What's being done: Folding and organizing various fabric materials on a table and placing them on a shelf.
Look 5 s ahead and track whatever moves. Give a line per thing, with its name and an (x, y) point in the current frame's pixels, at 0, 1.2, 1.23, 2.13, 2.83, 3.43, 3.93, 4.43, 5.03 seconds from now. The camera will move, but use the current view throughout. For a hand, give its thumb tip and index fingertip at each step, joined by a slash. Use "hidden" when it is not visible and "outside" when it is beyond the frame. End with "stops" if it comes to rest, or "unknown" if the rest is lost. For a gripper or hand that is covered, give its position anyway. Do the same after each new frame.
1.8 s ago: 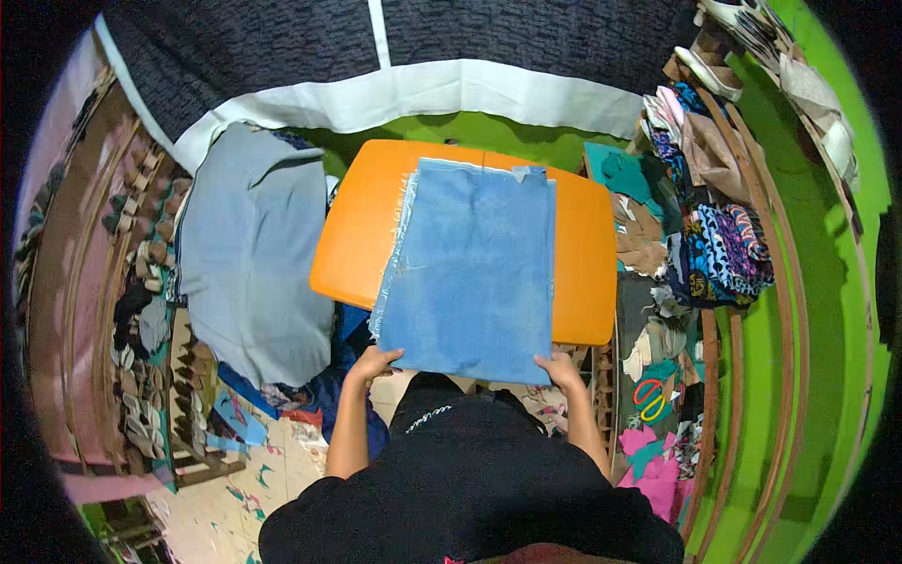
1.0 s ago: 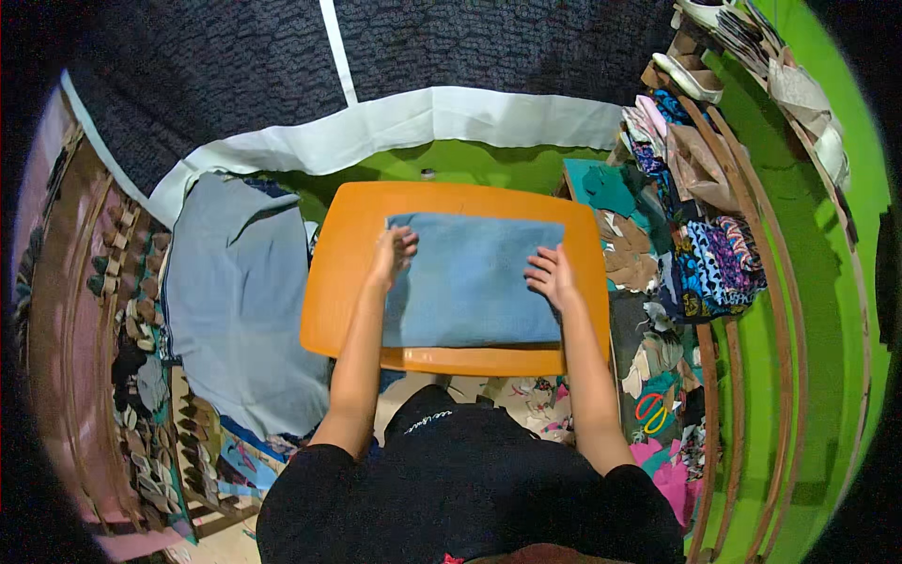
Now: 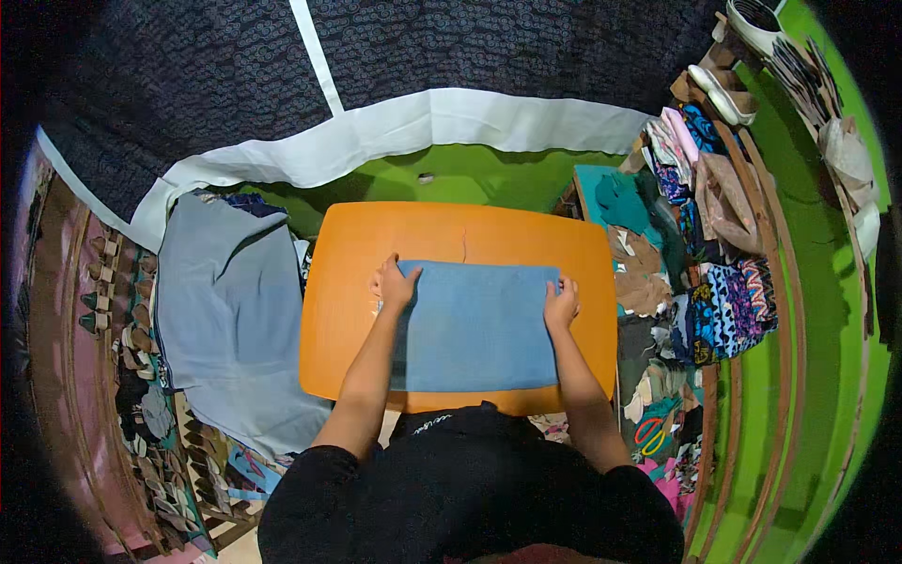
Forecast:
light blue frayed denim cloth: (475, 326) (474, 325) (475, 325) (510, 246) (489, 307) (485, 308) (486, 283) stops
left hand: (419, 269)/(402, 258) (471, 280)/(458, 257) (472, 282)/(460, 256) (507, 192)/(514, 175) (424, 349)/(436, 347) (437, 341)/(450, 322) (432, 289)/(428, 292) (429, 275)/(422, 269) (473, 291)/(458, 263)
right hand: (553, 287)/(563, 280) (533, 315)/(542, 309) (534, 316)/(541, 309) (581, 257)/(595, 241) (524, 387)/(519, 384) (547, 331)/(527, 319) (535, 298)/(539, 309) (539, 284)/(551, 279) (504, 290)/(513, 260)

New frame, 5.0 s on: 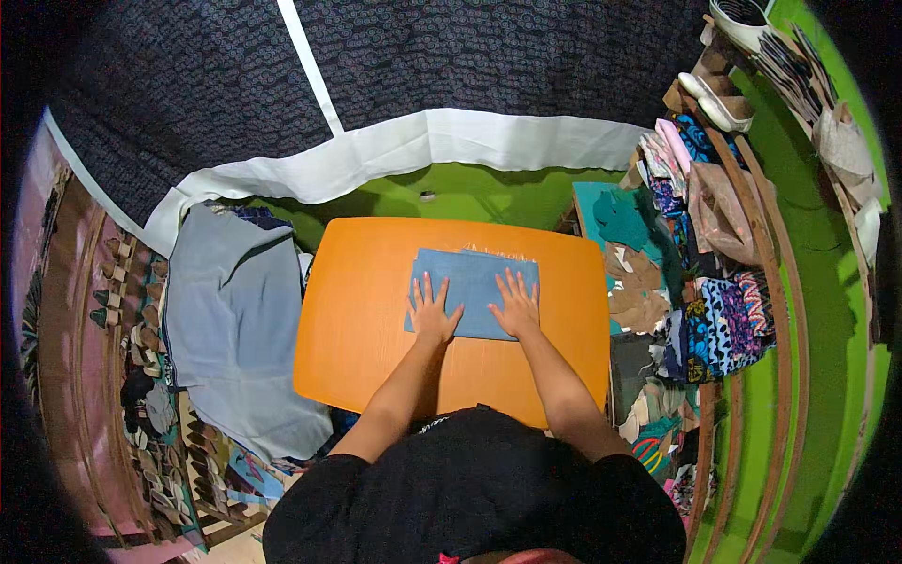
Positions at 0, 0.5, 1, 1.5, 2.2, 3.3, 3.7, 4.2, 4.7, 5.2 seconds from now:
light blue frayed denim cloth: (474, 293) (466, 297) (469, 318) (531, 343) (710, 464) (743, 330) (752, 303) (743, 300) (748, 306) (749, 307)
left hand: (460, 307)/(445, 279) (437, 326)/(421, 326) (448, 341)/(444, 325) (493, 356)/(522, 327) (744, 304)/(752, 297) (710, 338)/(719, 321) (733, 341)/(743, 320) (723, 336)/(737, 319) (695, 358)/(706, 343) (614, 381)/(618, 367)
right hand: (491, 306)/(500, 276) (518, 307)/(533, 283) (528, 356)/(545, 347) (555, 362)/(537, 361) (701, 488)/(693, 464) (754, 346)/(746, 328) (754, 309)/(746, 298) (752, 316)/(748, 313) (752, 325)/(755, 318) (653, 398)/(662, 395)

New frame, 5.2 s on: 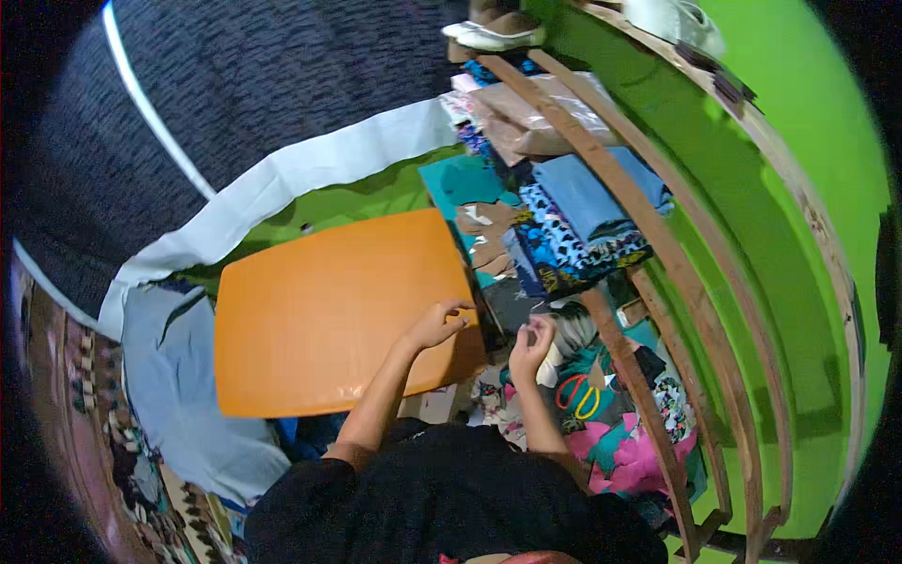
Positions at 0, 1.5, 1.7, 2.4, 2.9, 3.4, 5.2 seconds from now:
large navy denim cloth with pale reverse: (183, 395) (183, 395) (183, 395) (182, 386) (182, 385) (152, 398) (168, 411)
left hand: (466, 320)/(471, 306) (218, 430)/(220, 431) (221, 435)/(221, 435) (162, 440)/(155, 440) (161, 438)/(157, 437) (139, 428)/(139, 430) (129, 518)/(126, 513)
right hand: (526, 326)/(533, 320) (233, 398)/(234, 397) (218, 395)/(218, 394) (188, 420)/(188, 419) (187, 423)/(186, 423) (158, 423)/(160, 421) (229, 264)/(221, 265)

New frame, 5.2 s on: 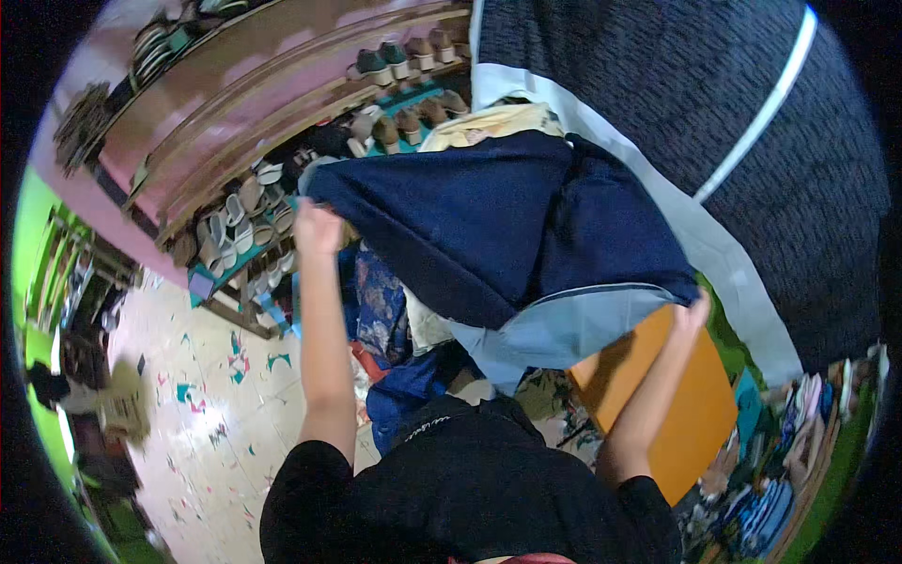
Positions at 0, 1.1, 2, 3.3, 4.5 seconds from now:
large navy denim cloth with pale reverse: (507, 240) (538, 297) (574, 320) (543, 314) (542, 469)
left hand: (298, 199)/(309, 197) (386, 271)/(396, 274) (503, 295)/(492, 285) (410, 243)/(402, 240) (481, 437)/(484, 427)
right hand: (692, 284)/(687, 272) (659, 461)/(658, 451) (494, 359)/(501, 351) (670, 386)/(665, 380) (592, 546)/(594, 542)

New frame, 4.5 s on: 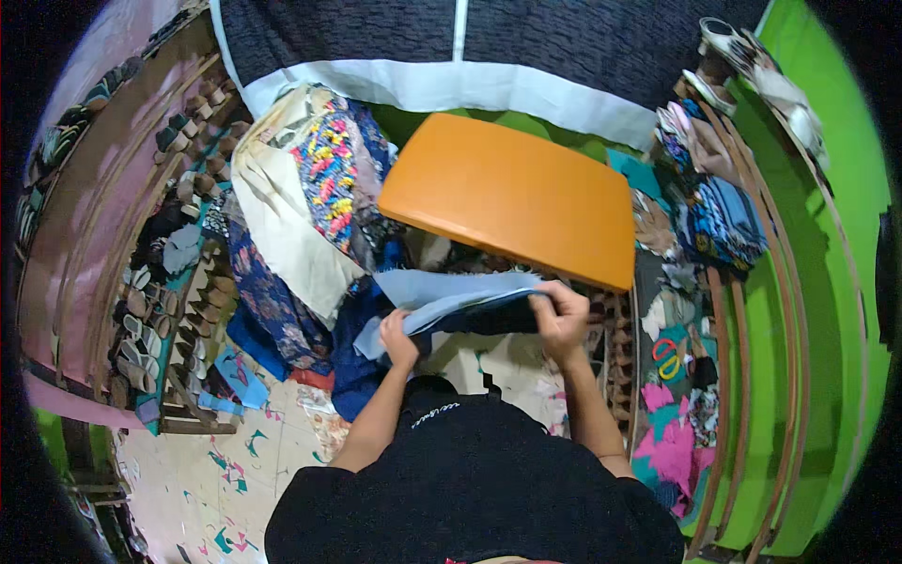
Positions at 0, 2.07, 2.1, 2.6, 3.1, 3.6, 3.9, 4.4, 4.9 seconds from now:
large navy denim cloth with pale reverse: (465, 303) (510, 402) (507, 400) (492, 380) (489, 384) (479, 398) (475, 412) (491, 427) (494, 389)
left hand: (409, 330)/(403, 319) (350, 311)/(346, 300) (343, 307)/(343, 300) (265, 253)/(274, 245) (268, 289)/(271, 281) (254, 283)/(255, 277) (246, 275)/(257, 270) (435, 268)/(446, 258) (511, 326)/(513, 318)
right hand: (539, 295)/(538, 292) (697, 396)/(708, 406) (687, 393)/(702, 402) (666, 425)/(682, 417) (692, 422)/(691, 405) (684, 412)/(686, 411) (718, 452)/(714, 453) (635, 318)/(618, 316) (520, 320)/(528, 313)

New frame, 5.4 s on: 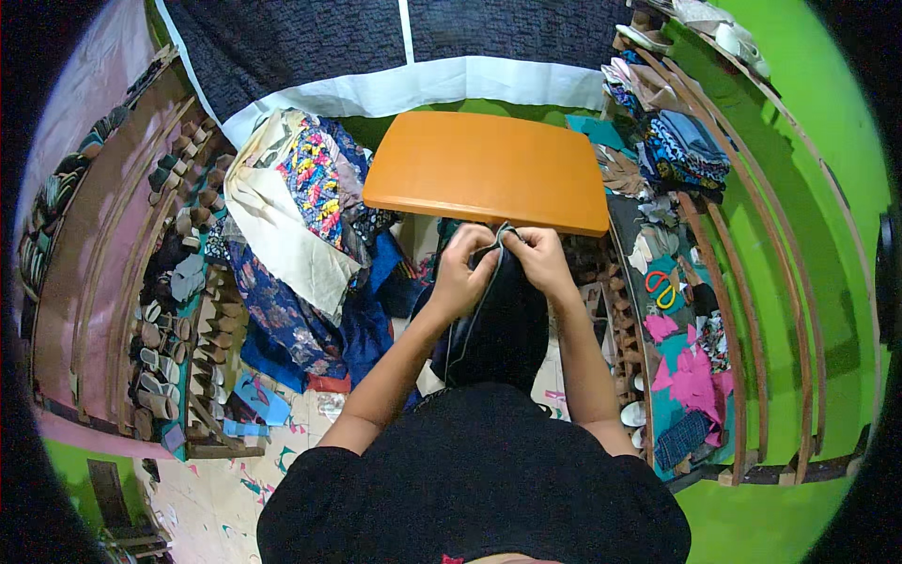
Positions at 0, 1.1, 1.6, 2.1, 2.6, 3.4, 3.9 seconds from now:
large navy denim cloth with pale reverse: (493, 310) (539, 319) (527, 248) (519, 255) (479, 306) (528, 165) (488, 200)
left hand: (494, 252)/(490, 244) (444, 338)/(443, 336) (381, 135)/(390, 129) (337, 138)/(355, 125) (372, 234)/(379, 233) (277, 23)/(298, 14) (265, 99)/(283, 103)
right hand: (503, 233)/(503, 242) (628, 208)/(625, 215) (662, 171)/(666, 193) (652, 197)/(649, 186) (600, 271)/(601, 267) (712, 125)/(711, 105) (665, 146)/(669, 136)

